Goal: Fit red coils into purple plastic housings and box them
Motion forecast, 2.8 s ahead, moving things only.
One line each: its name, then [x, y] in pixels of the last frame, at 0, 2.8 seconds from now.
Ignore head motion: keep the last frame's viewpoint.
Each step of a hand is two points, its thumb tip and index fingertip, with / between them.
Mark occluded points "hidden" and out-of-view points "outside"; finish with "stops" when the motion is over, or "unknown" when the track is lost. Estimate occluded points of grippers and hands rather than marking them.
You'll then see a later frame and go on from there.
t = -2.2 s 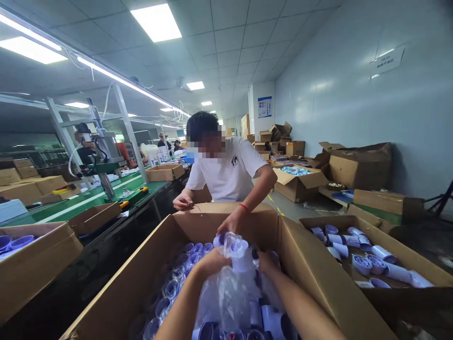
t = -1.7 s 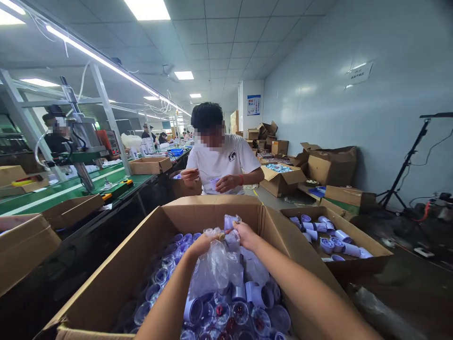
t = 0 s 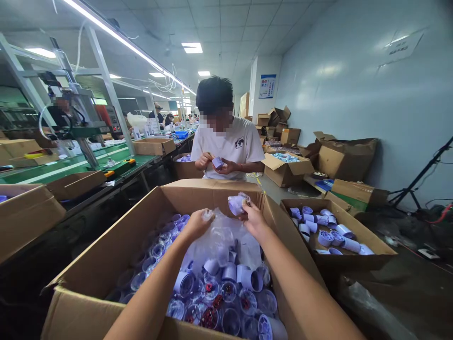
bunch of clear plastic bags: [213, 242] [213, 227]
left hand: [215, 217]/[212, 221] [211, 206]/[221, 213]
right hand: [240, 200]/[239, 202] [208, 224]/[206, 208]

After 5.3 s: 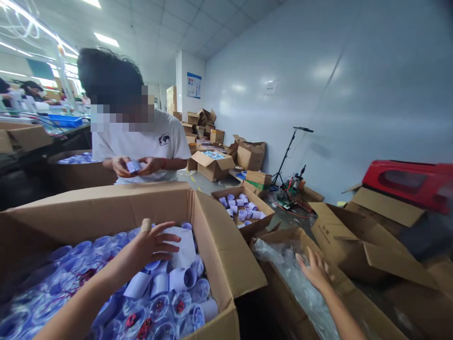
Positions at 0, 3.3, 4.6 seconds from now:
bunch of clear plastic bags: hidden [165, 242] [142, 236]
purple plastic housing: hidden [164, 238] [159, 220]
left hand: [156, 215]/[176, 223] [154, 233]/[143, 247] [137, 228]/[136, 222]
right hand: [299, 246]/[304, 246] [176, 246]/[178, 244] [158, 231]/[155, 231]

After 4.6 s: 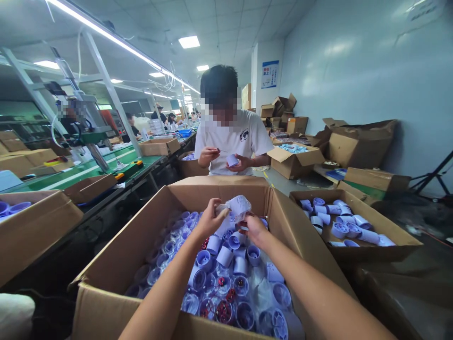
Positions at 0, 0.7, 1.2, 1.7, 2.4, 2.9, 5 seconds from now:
bunch of clear plastic bags: [228, 217] [233, 231] [218, 243] [220, 244] [220, 245] [222, 230] hidden
purple plastic housing: hidden hidden [258, 273] [239, 218] hidden hidden hidden
left hand: [225, 210]/[224, 205] [227, 206]/[223, 214] [223, 224]/[223, 219] [231, 219]/[229, 222] [230, 206]/[225, 218] [218, 211]/[216, 209] unknown
right hand: [239, 216]/[237, 215] [231, 253]/[237, 258] [244, 241]/[249, 245] [237, 226]/[240, 229] unknown

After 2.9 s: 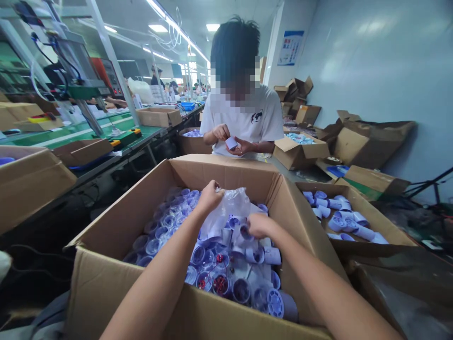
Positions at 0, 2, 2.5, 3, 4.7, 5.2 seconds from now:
bunch of clear plastic bags: [225, 212] hidden [222, 215] [224, 218] [228, 201] [241, 215]
right hand: [250, 228]/[251, 227] [252, 201]/[251, 199] [247, 190]/[236, 193] [248, 191]/[239, 195] [251, 220]/[253, 220] [244, 297]/[242, 293]

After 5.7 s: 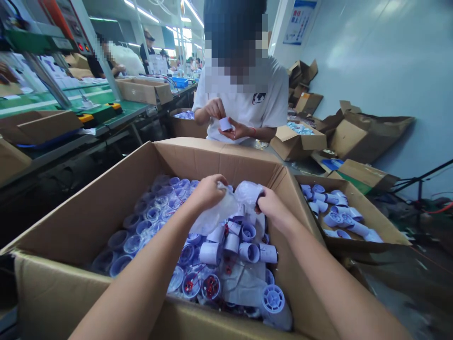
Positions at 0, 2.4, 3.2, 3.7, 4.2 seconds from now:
bunch of clear plastic bags: [216, 212] [219, 211] [211, 216] [221, 222] [236, 216]
purple plastic housing: hidden [257, 292] [248, 183] [250, 195] hidden
left hand: [222, 191]/[226, 187] [225, 183]/[220, 189] [223, 196]/[222, 198] [245, 198]/[243, 183] [245, 204]/[233, 198]
right hand: [250, 202]/[246, 197] [211, 258]/[213, 256] [257, 182]/[262, 187] [264, 182]/[263, 187] [248, 184]/[251, 189]

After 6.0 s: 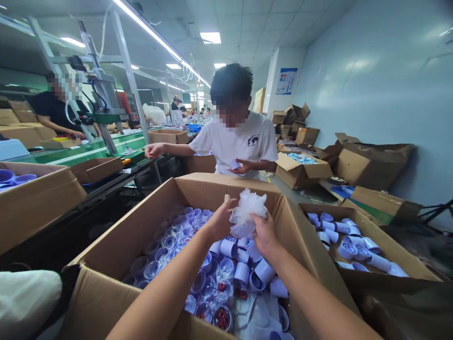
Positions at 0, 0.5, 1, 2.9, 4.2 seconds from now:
bunch of clear plastic bags: [246, 212] [231, 216] [216, 218] [227, 214] [231, 223]
right hand: [245, 215]/[245, 208] [228, 259]/[217, 250] [235, 275]/[232, 278] [236, 222]/[235, 223] [236, 216]/[243, 220]

